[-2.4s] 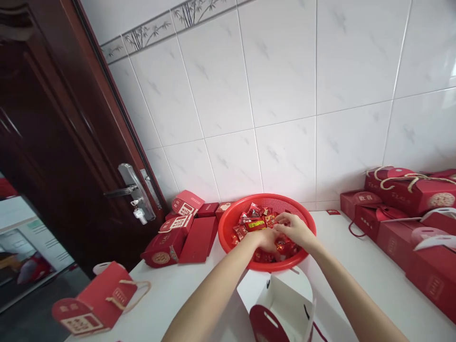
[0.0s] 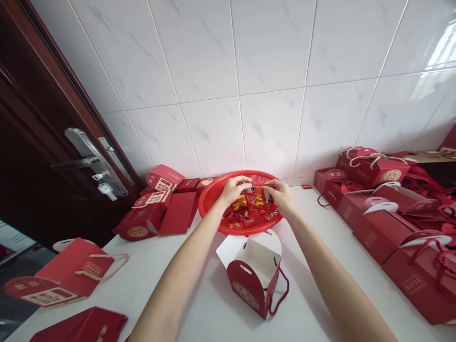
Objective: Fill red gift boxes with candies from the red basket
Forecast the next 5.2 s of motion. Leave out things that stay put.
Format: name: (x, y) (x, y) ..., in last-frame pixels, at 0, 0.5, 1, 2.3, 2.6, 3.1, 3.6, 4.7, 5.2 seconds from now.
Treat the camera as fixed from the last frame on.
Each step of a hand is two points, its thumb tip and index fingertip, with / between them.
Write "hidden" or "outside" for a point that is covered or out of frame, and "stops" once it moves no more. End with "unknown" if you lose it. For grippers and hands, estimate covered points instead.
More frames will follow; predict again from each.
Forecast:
left hand: (251, 185)/(251, 184) (260, 204)/(255, 204) (258, 185)/(256, 184) (250, 198)/(246, 199) (242, 199)/(240, 201) (244, 211)/(240, 207) (241, 217)/(238, 209) (241, 199)/(246, 191) (236, 193)/(244, 190)

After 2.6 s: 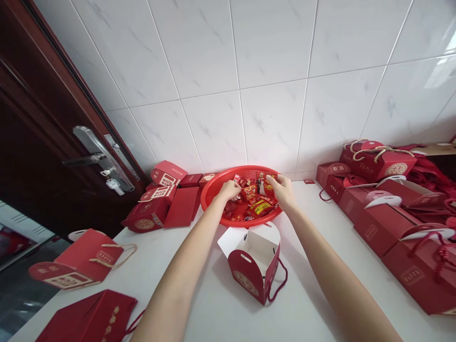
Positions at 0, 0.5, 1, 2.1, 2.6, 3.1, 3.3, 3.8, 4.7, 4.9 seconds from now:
left hand: (243, 193)/(241, 194) (245, 205)/(241, 200) (242, 210)/(239, 203) (242, 193)/(247, 185) (236, 187)/(244, 183) (238, 203)/(236, 200) (239, 218)/(239, 210) (250, 226)/(245, 218) (249, 213)/(250, 209) (250, 193)/(253, 192)

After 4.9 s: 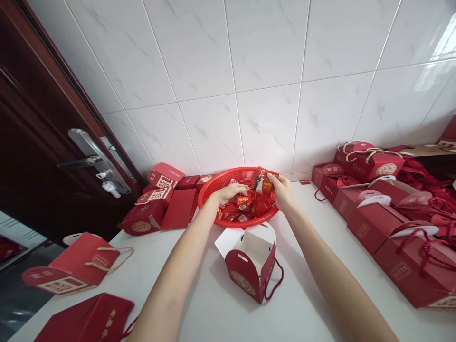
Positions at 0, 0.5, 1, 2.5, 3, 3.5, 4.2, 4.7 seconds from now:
handful of wrapped candies: (264, 182) (266, 184) (264, 186) (263, 181) (263, 181) (264, 184) (267, 179) (253, 214)
left hand: (247, 195)/(250, 194) (248, 181)/(253, 175) (251, 185)/(250, 169) unknown
right hand: (266, 172)/(263, 177) (267, 171)/(267, 176) (263, 173)/(263, 176) (262, 177)/(268, 176) (261, 178)/(268, 176) (262, 180)/(268, 176) (262, 176)/(270, 171) (243, 213)/(245, 204)

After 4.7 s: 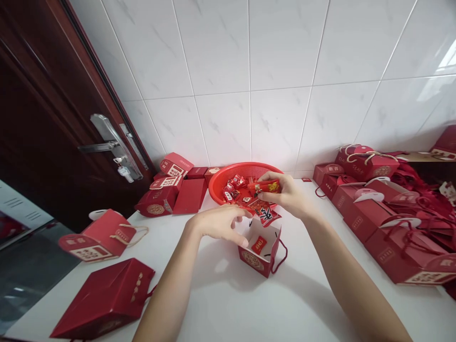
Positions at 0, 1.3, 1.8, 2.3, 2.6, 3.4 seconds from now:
handful of wrapped candies: (266, 198) hidden (261, 247) hidden hidden hidden
left hand: (248, 246)/(250, 220) (243, 253)/(246, 218) (248, 248)/(246, 228) (254, 247)/(250, 232) (253, 241)/(258, 228) (255, 240)/(256, 233)
right hand: (259, 196)/(260, 189) (254, 245)/(258, 254) (271, 238)/(280, 225) (270, 236)/(266, 227) (277, 229)/(272, 230) (302, 229)/(301, 227)

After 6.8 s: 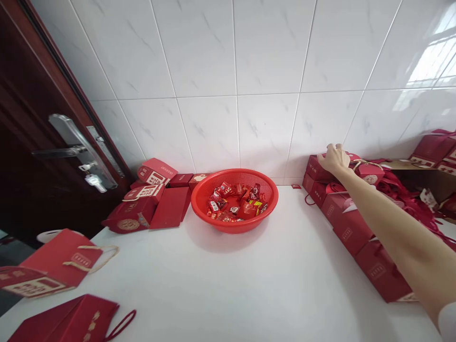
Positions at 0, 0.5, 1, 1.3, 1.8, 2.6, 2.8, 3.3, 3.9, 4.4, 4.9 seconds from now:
red gift box with cord handles: (71, 321) (71, 321) outside (125, 320) (260, 302) (258, 277) (260, 286) (267, 285) (275, 300) (271, 283) (257, 277)
right hand: (317, 154)/(323, 149) (269, 222)/(268, 224) (274, 274)/(273, 277) (261, 283)/(261, 286) (278, 256)/(256, 266) (273, 264)/(268, 243) (272, 262)/(268, 243) (274, 267)/(276, 250) (269, 329)/(269, 300) (286, 299)/(280, 256) (274, 299)/(264, 234)

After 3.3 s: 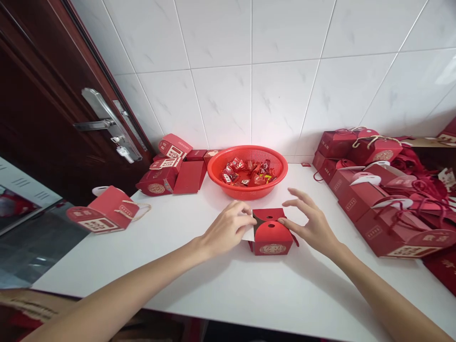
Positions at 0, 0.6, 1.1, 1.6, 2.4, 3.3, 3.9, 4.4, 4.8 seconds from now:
red gift box with cord handles: (272, 233) (278, 243) (276, 232) (264, 228) (251, 220) stops
small bunch of red wrapped candies: hidden hidden hidden hidden hidden (263, 163) (256, 156) (257, 159) (263, 164)
left hand: (245, 222)/(257, 226) (269, 254)/(264, 226) (267, 252)/(263, 212) (259, 242)/(263, 203) (237, 182)/(238, 180) (249, 175)/(250, 166) (247, 154)/(249, 156) (245, 151)/(253, 153) (243, 164)/(248, 160)
right hand: (279, 219)/(282, 209) (273, 256)/(274, 242) (288, 240)/(284, 214) (278, 242)/(271, 198) (266, 175)/(272, 182) (263, 156)/(262, 158) (255, 162)/(259, 152) (261, 160)/(262, 152) (263, 157)/(265, 151)

